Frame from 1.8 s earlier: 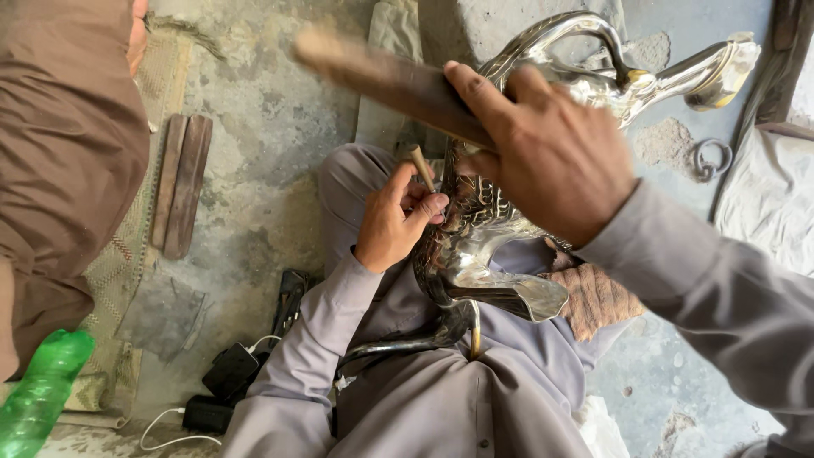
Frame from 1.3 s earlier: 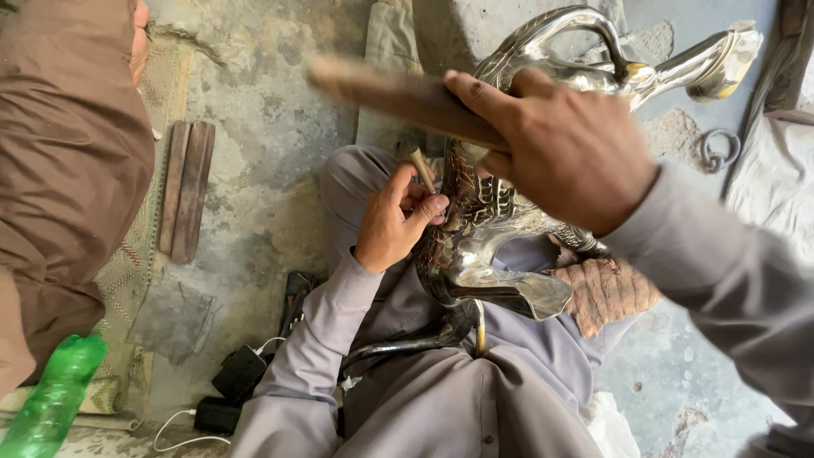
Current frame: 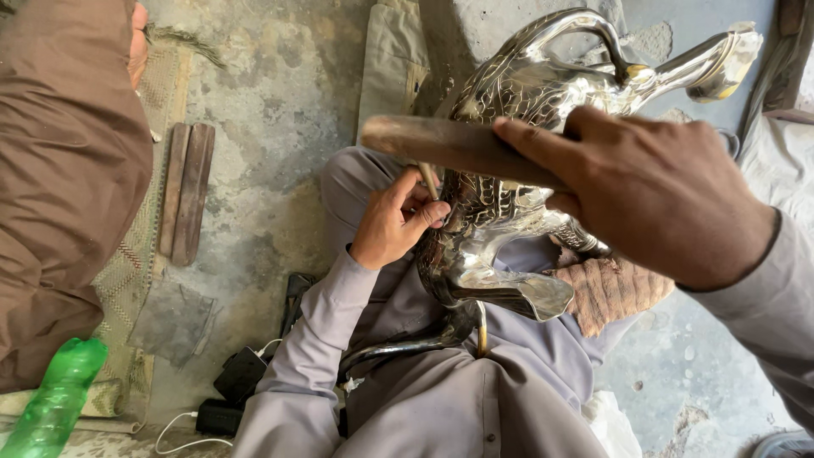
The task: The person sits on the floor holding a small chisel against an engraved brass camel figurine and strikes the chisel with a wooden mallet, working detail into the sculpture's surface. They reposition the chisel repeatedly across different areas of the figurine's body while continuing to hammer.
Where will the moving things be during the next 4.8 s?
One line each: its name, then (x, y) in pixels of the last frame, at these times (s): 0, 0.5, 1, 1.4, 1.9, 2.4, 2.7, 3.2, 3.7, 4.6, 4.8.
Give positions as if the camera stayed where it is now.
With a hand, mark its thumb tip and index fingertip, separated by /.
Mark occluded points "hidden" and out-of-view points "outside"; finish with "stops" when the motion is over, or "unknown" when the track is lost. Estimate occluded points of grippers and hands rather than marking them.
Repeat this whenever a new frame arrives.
flat wooden mallet stick: (502, 153) (487, 149) (492, 165) (449, 114) (479, 159) (488, 169) (476, 177) (475, 180) (608, 126) (568, 113) (482, 109)
small metal chisel: (430, 184) (428, 186) (433, 196) (424, 191) (425, 195) (429, 201) (430, 207) (428, 204) (403, 181) stops
left hand: (446, 204)/(433, 186) (444, 208)/(431, 188) (445, 212)/(431, 196) (443, 210)/(429, 194) (443, 214)/(431, 196) (444, 212)/(434, 196) (444, 215)/(433, 200) (443, 215)/(431, 201) (427, 196)/(413, 177) (439, 186)/(420, 169) (438, 188)/(419, 175)
right hand: (535, 196)/(500, 128) (534, 181)/(502, 124) (556, 177)/(537, 132) (533, 164)/(539, 98) (539, 170)/(521, 127) (553, 166)/(521, 129) (548, 174)/(518, 135) (555, 187)/(525, 146) (585, 206)/(648, 160) (566, 102)/(593, 97) (519, 106)/(525, 83)

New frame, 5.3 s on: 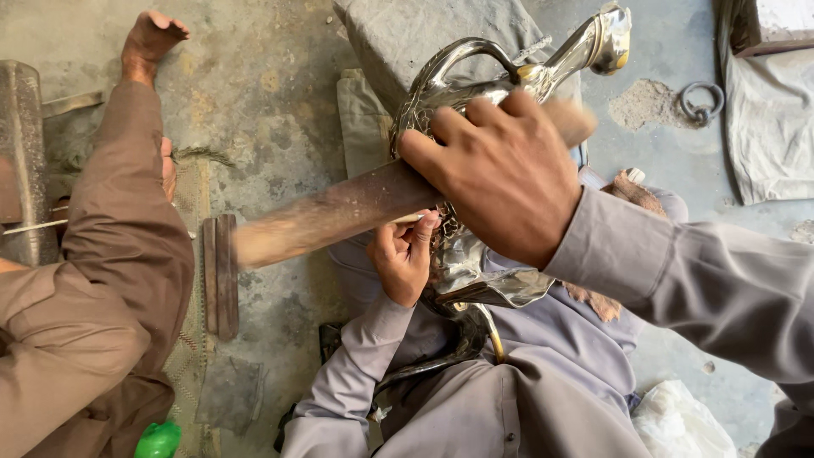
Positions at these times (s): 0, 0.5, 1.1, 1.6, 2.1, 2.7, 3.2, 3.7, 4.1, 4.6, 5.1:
flat wooden mallet stick: (413, 186) (401, 187) (401, 196) (376, 199) (376, 199) (459, 181) (437, 184) (414, 193) (482, 189) (480, 194) (488, 185)
left hand: (430, 219)/(418, 211) (437, 219)/(425, 213) (437, 219)/(429, 209) (441, 217)/(429, 208) (443, 218)/(435, 211) (442, 222)/(433, 212) (441, 224)/(433, 211) (443, 226)/(437, 213) (440, 222)/(430, 208) stops
right hand: (442, 176)/(436, 157) (455, 169)/(448, 148) (471, 169)/(462, 154) (471, 196)/(453, 160) (480, 199)/(458, 158) (496, 161)/(488, 146) (498, 160)/(483, 145) (512, 191)/(490, 152) (512, 163)/(502, 155) (504, 172)/(496, 157) (500, 171)/(497, 151)

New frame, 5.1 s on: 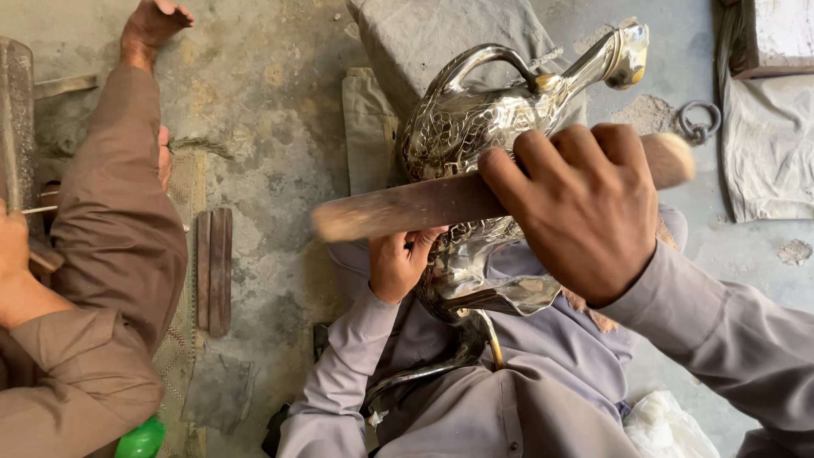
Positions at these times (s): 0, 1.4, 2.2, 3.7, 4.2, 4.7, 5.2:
flat wooden mallet stick: (496, 192) (419, 206) (512, 198) (502, 203) (503, 136) (537, 136) (558, 135)
left hand: (439, 225)/(430, 215) (444, 227)/(432, 216) (455, 227)/(447, 211) (458, 228)/(453, 219) (448, 220)/(432, 208) (448, 221)/(435, 216) (453, 221)/(444, 216)
right hand: (508, 179)/(507, 159) (506, 208)/(500, 177) (539, 187)/(547, 174) (542, 186)/(541, 172) (550, 194)/(543, 120) (473, 152)/(458, 124) (511, 143)/(500, 121)

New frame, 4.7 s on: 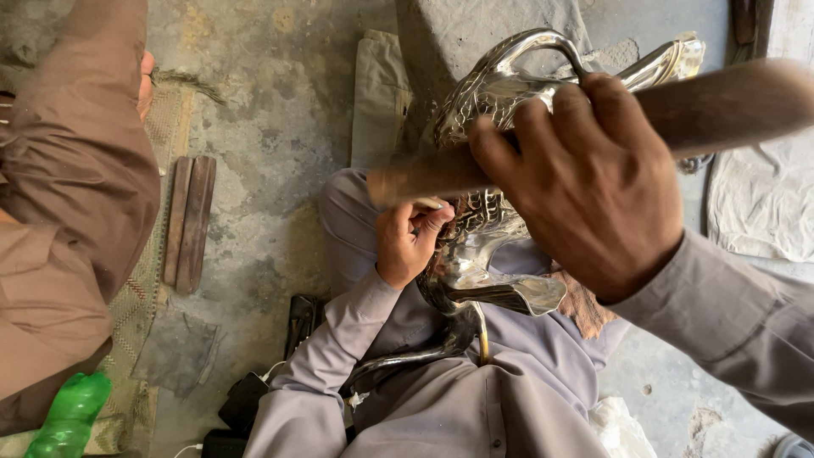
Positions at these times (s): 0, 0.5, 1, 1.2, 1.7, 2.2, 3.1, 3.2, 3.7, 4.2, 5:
flat wooden mallet stick: (572, 137) (587, 141) (597, 145) (582, 147) (596, 154) (607, 157) (557, 156) (604, 169) (623, 167) (627, 166) (639, 160)
small metal chisel: (431, 204) (437, 202) (441, 203) (440, 200) (443, 201) (444, 202) (443, 201) (447, 204) (451, 201) stops
left hand: (448, 209)/(435, 202) (454, 209)/(444, 203) (458, 210)/(445, 201) (458, 208)/(444, 201) (460, 212)/(446, 203) (458, 213)/(445, 203) (458, 211)/(444, 201) (459, 213)/(448, 202) (453, 209)/(451, 197) (458, 209)/(454, 194) (461, 209)/(455, 191)
right hand: (502, 142)/(495, 110) (538, 140)/(531, 115) (554, 150)/(548, 124) (568, 146)/(545, 103) (578, 139)/(564, 124) (586, 136)/(564, 125) (605, 165)/(589, 123) (602, 156)/(593, 137) (607, 150)/(592, 138) (623, 150)/(599, 134) (632, 133)/(611, 121)

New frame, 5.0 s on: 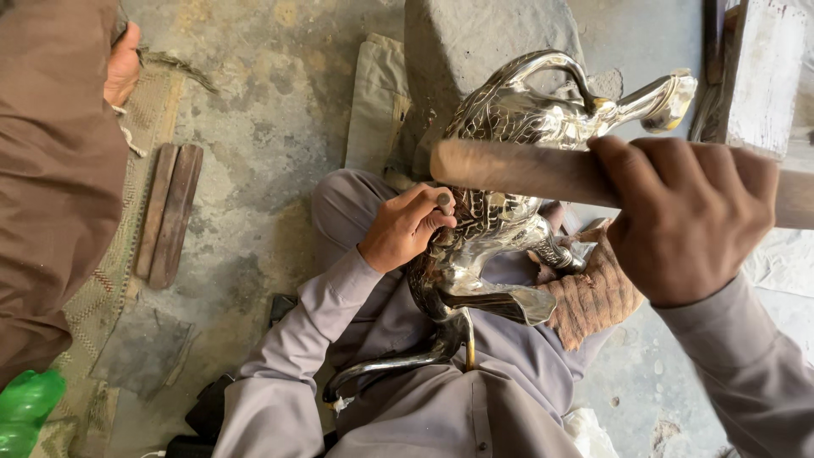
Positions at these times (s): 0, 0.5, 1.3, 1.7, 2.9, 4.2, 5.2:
flat wooden mallet stick: (630, 182) (671, 193) (561, 226) (536, 221) (671, 229) (669, 233) (642, 225)
small metal chisel: (446, 206) (370, 206) (330, 294) (310, 287) (502, 188) hidden (481, 214)
left hand: (452, 218)/(448, 200) (398, 211)/(384, 192) (330, 298)/(337, 277) (310, 286)/(316, 268) (519, 213)/(508, 189) (506, 229)/(499, 206) (485, 226)/(479, 210)
right hand: (624, 156)/(607, 144) (636, 223)/(677, 213) (540, 248)/(551, 225) (520, 252)/(539, 231) (627, 272)/(657, 255) (692, 223)/(684, 187) (676, 211)/(685, 200)

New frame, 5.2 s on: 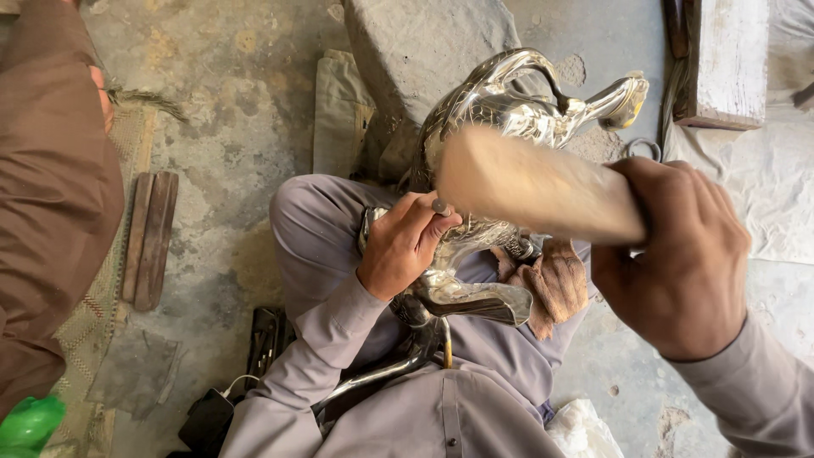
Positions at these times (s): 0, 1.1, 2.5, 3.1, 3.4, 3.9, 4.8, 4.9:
flat wooden mallet stick: (579, 201) (652, 174) (735, 108) (641, 171) (651, 157) (645, 179) (580, 174) (572, 170)
small metal chisel: (444, 210) (448, 202) (467, 198) (469, 196) (470, 196) (458, 193) (432, 189) (434, 192)
left hand: (450, 221)/(441, 206) (458, 214)/(449, 193) (467, 209)/(463, 182) (464, 207)/(470, 177) (462, 206)/(467, 179) (461, 207)/(464, 184) (451, 200)/(438, 191) (451, 203)/(438, 194)
right hand: (611, 184)/(611, 171) (650, 157)/(632, 142) (617, 167)/(628, 147) (631, 138)/(632, 142) (646, 157)/(640, 152) (640, 167)/(632, 153) (572, 206)/(620, 178) (597, 181)/(627, 167)

